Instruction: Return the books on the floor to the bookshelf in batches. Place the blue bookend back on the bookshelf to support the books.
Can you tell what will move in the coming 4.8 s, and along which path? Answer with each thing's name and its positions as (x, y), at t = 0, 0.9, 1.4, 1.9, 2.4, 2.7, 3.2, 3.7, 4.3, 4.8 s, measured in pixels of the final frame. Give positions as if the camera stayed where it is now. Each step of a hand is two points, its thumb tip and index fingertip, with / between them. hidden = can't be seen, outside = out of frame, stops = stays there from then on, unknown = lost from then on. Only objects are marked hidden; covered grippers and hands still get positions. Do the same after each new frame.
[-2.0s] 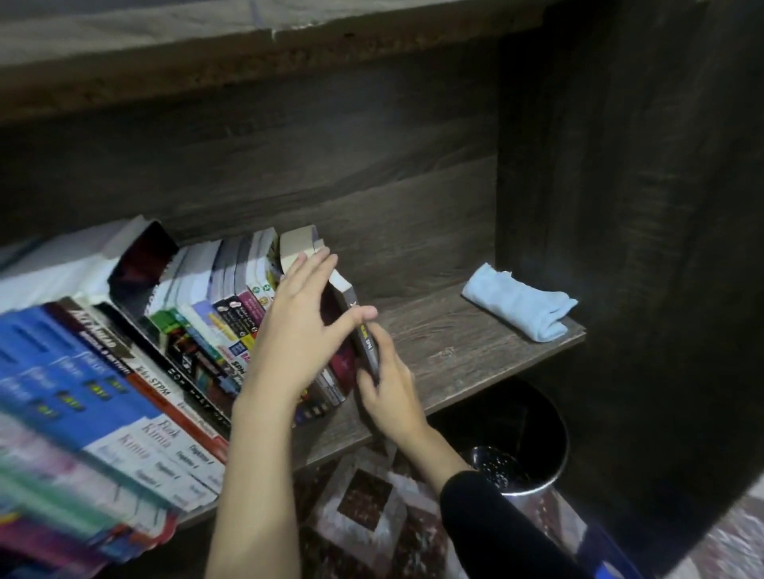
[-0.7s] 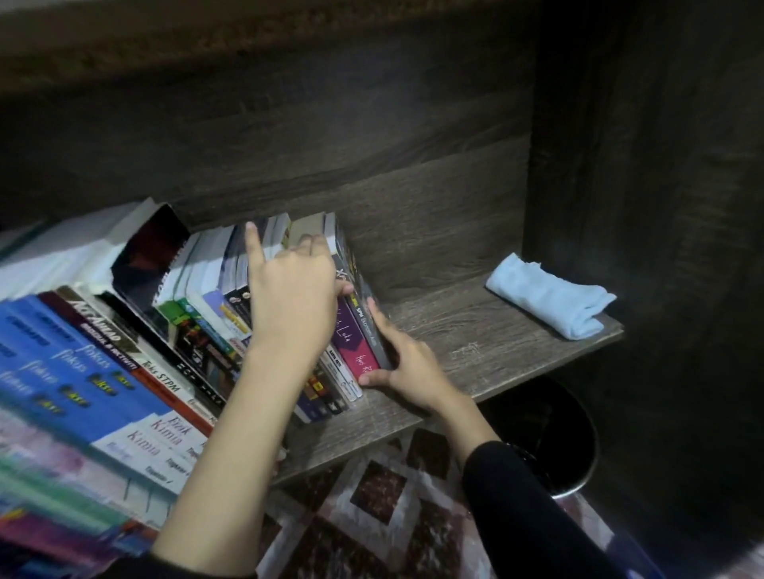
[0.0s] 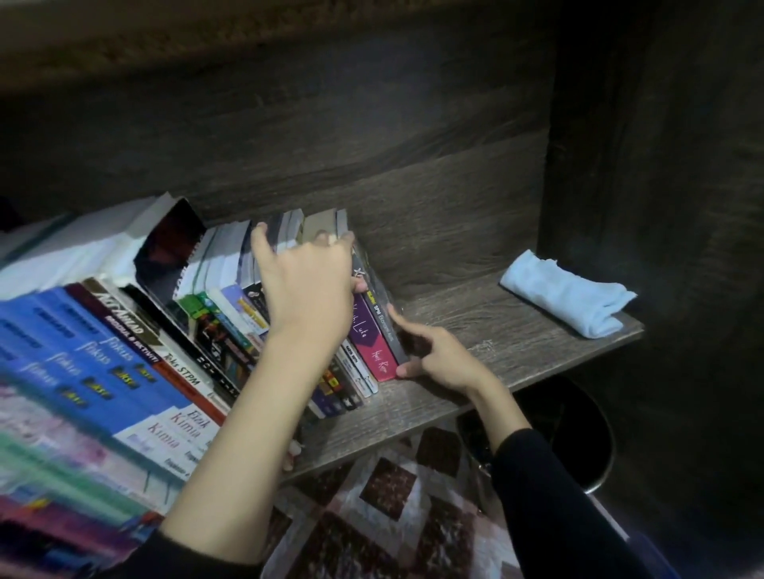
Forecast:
blue metal bookend: (651, 559) (651, 559) (651, 559) (651, 559) (651, 559) (651, 559) (651, 559) (651, 559) (651, 559) outside
thin gray book: (377, 301) (385, 309) (370, 286) (369, 287) (373, 294) stops
left hand: (362, 265)/(349, 224) (345, 297)/(327, 249) (345, 313)/(284, 242) (318, 351)/(273, 262) (306, 358)/(264, 249) (340, 382)/(295, 293) (351, 408)/(340, 331) (570, 386)/(571, 326) (651, 524)/(653, 505) outside
right hand: (396, 377)/(386, 303) (398, 364)/(400, 326) (366, 365)/(381, 290) (341, 379)/(386, 287) (344, 404)/(395, 306) (352, 405)/(397, 310) (432, 395)/(449, 323) (661, 412)/(668, 358) outside outside/(674, 556)

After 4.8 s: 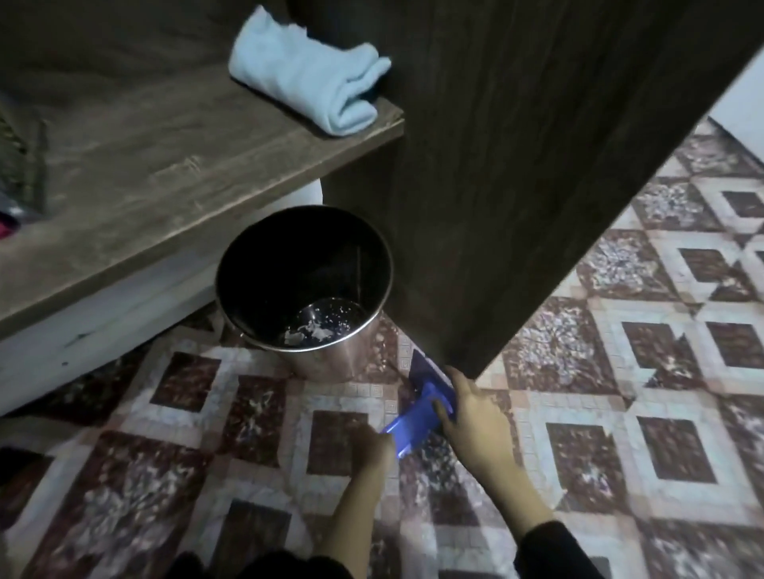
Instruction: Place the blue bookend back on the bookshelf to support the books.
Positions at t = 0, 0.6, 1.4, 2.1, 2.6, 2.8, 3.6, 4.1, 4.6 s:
blue metal bookend: (424, 406) (424, 394) (442, 372) hidden outside outside (71, 10) (95, 7) (82, 9)
left hand: (380, 445)/(371, 441) (377, 437)/(376, 423) (363, 410)/(376, 386) (97, 232)/(132, 178) (51, 150)/(71, 111) (79, 141)/(93, 107) (124, 184)/(117, 148) (1, 141)/outside (6, 140)/outside
right hand: (436, 394)/(444, 362) (445, 392)/(441, 381) (475, 336)/(474, 327) unknown

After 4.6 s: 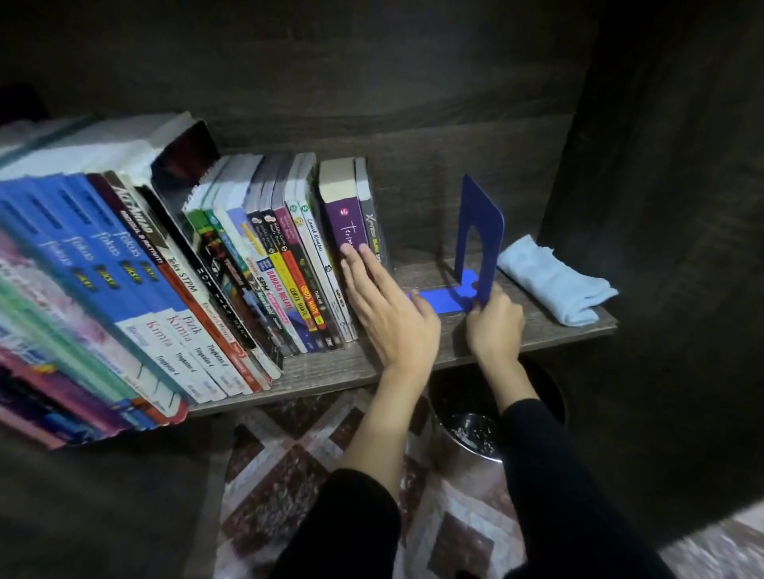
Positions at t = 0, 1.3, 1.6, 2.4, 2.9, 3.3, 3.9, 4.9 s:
blue metal bookend: (476, 257) (438, 250) (439, 250) (437, 255) stops
thin gray book: (371, 221) (385, 229) (387, 225) (383, 232) (383, 232) (383, 232) (388, 254) (383, 252)
thick purple and pink novel: (347, 229) (362, 234) (362, 233) (361, 226) (361, 226) (361, 226) (373, 271) (359, 249)
pair of thin white books: (320, 263) (320, 263) (320, 263) (320, 263) (320, 263) (320, 263) (342, 304) (333, 270)
left hand: (412, 295)/(357, 252) (393, 261)/(345, 249) (401, 262)/(331, 242) (385, 234)/(294, 171) (348, 221)/(279, 174) (344, 212)/(289, 181) (386, 214)/(309, 178) (374, 194)/(291, 102)
right hand: (479, 306)/(479, 287) (448, 306)/(441, 287) (445, 307)/(439, 289) stops

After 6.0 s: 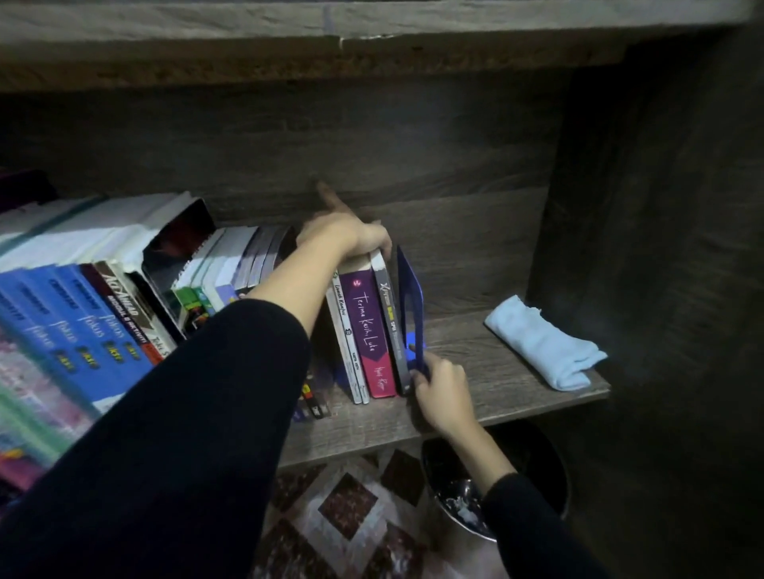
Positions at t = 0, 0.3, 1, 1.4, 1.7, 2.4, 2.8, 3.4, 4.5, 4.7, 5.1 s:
blue metal bookend: (413, 316) (421, 331) (422, 337) (429, 331) (427, 326) (428, 326) (428, 327) (428, 327) (397, 329) (388, 325) (397, 324)
thin gray book: (389, 316) (414, 320) (415, 319) (418, 318) (414, 312) (412, 310) (415, 308) (414, 311) (377, 309) (368, 310) (380, 314)
thick purple and pink novel: (366, 325) (391, 326) (391, 325) (393, 320) (390, 316) (386, 312) (390, 317) (389, 317) (349, 317) (336, 318) (352, 322)
pair of thin white books: (345, 332) (368, 337) (369, 317) (374, 317) (375, 315) (375, 306) (377, 315) (378, 316) (343, 312) (335, 313) (344, 321)
bunch of books with yellow, red and pink spines: (308, 392) (308, 392) (308, 392) (308, 392) (308, 392) (308, 392) (308, 392) (308, 392) (281, 319) (288, 318) (293, 321)
left hand: (386, 245)/(314, 177) (405, 233)/(354, 202) (408, 368)/(354, 267) (398, 365)/(363, 289) (395, 360)/(354, 284) (409, 340)/(369, 286) (294, 352)/(256, 315) (325, 354)/(254, 317) (307, 316)/(289, 312) (312, 317)/(288, 307) (319, 311)/(286, 303)
right hand: (414, 372)/(409, 351) (367, 390)/(408, 327) (396, 387)/(413, 332) (413, 376)/(411, 351) (411, 370)/(414, 353) (366, 375)/(423, 348) (369, 374)/(425, 352) (367, 372)/(424, 351) (335, 359)/(393, 332) (323, 359)/(381, 329) (384, 362)/(388, 335)

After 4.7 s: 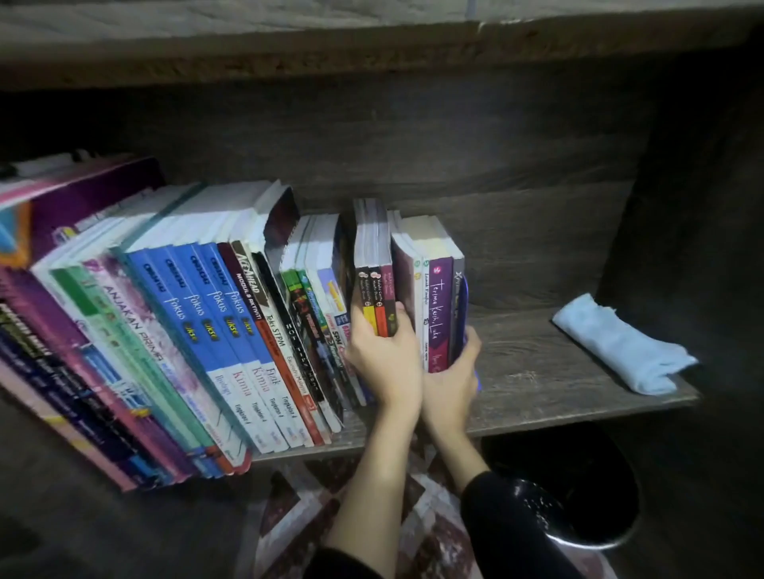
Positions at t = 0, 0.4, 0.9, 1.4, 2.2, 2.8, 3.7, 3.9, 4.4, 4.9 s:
pair of thin white books: (419, 301) (423, 309) (418, 296) (420, 309) (417, 312) (417, 310) (420, 313) (419, 311) (416, 312) (409, 316)
bunch of books with yellow, red and pink spines: (376, 303) (381, 306) (398, 309) (396, 304) (394, 322) (395, 320) (384, 333) stops
lavender and blue paperback: (337, 308) (337, 308) (337, 308) (337, 308) (337, 308) (342, 264) (357, 293) (358, 291) (356, 288) (362, 316)
left hand: (395, 304)/(370, 293) (402, 298)/(366, 289) (438, 310)/(376, 288) (402, 301)/(389, 288) (389, 318)/(370, 298) (368, 317)/(339, 263) (375, 325)/(350, 281) (374, 317)/(352, 276) (371, 325)/(345, 273) (364, 346)/(354, 326)
right hand: (400, 346)/(455, 319) (456, 353)/(459, 327) (442, 360)/(460, 325) (390, 382)/(453, 321) (377, 376)/(460, 315) (377, 375)/(462, 318) (453, 364)/(459, 311) (451, 361)/(451, 315) (447, 358)/(446, 317) (442, 366)/(442, 315)

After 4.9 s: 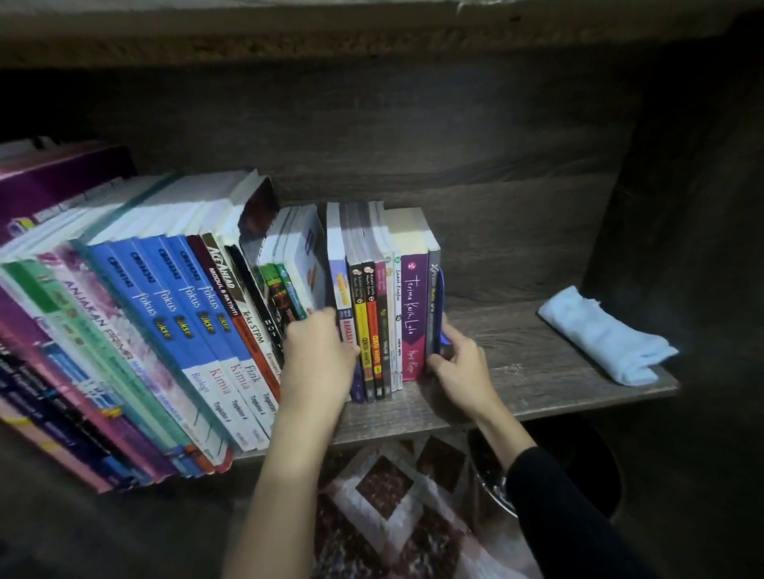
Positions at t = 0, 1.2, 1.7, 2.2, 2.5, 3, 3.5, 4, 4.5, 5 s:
blue metal bookend: (441, 313) (444, 335) (444, 339) (444, 339) (444, 339) (440, 332) (440, 329) (438, 326) (446, 339) (446, 339)
lavender and blue paperback: (344, 310) (328, 318) stops
left hand: (348, 341)/(337, 321) (363, 377)/(351, 377) (352, 382)/(346, 374) (378, 382)/(352, 382) (380, 382)/(357, 384) (390, 379)/(387, 363) (390, 378)/(386, 367) (391, 377)/(390, 369) (435, 346)/(435, 341) (541, 331)/(537, 312)
right hand: (428, 360)/(427, 309) (435, 371)/(456, 333) (389, 382)/(388, 378) (406, 382)/(400, 374) (409, 398)/(411, 390) (439, 358)/(457, 344) (436, 363)/(437, 354) (432, 365)/(433, 360) (529, 363)/(506, 338) (655, 367)/(669, 364)

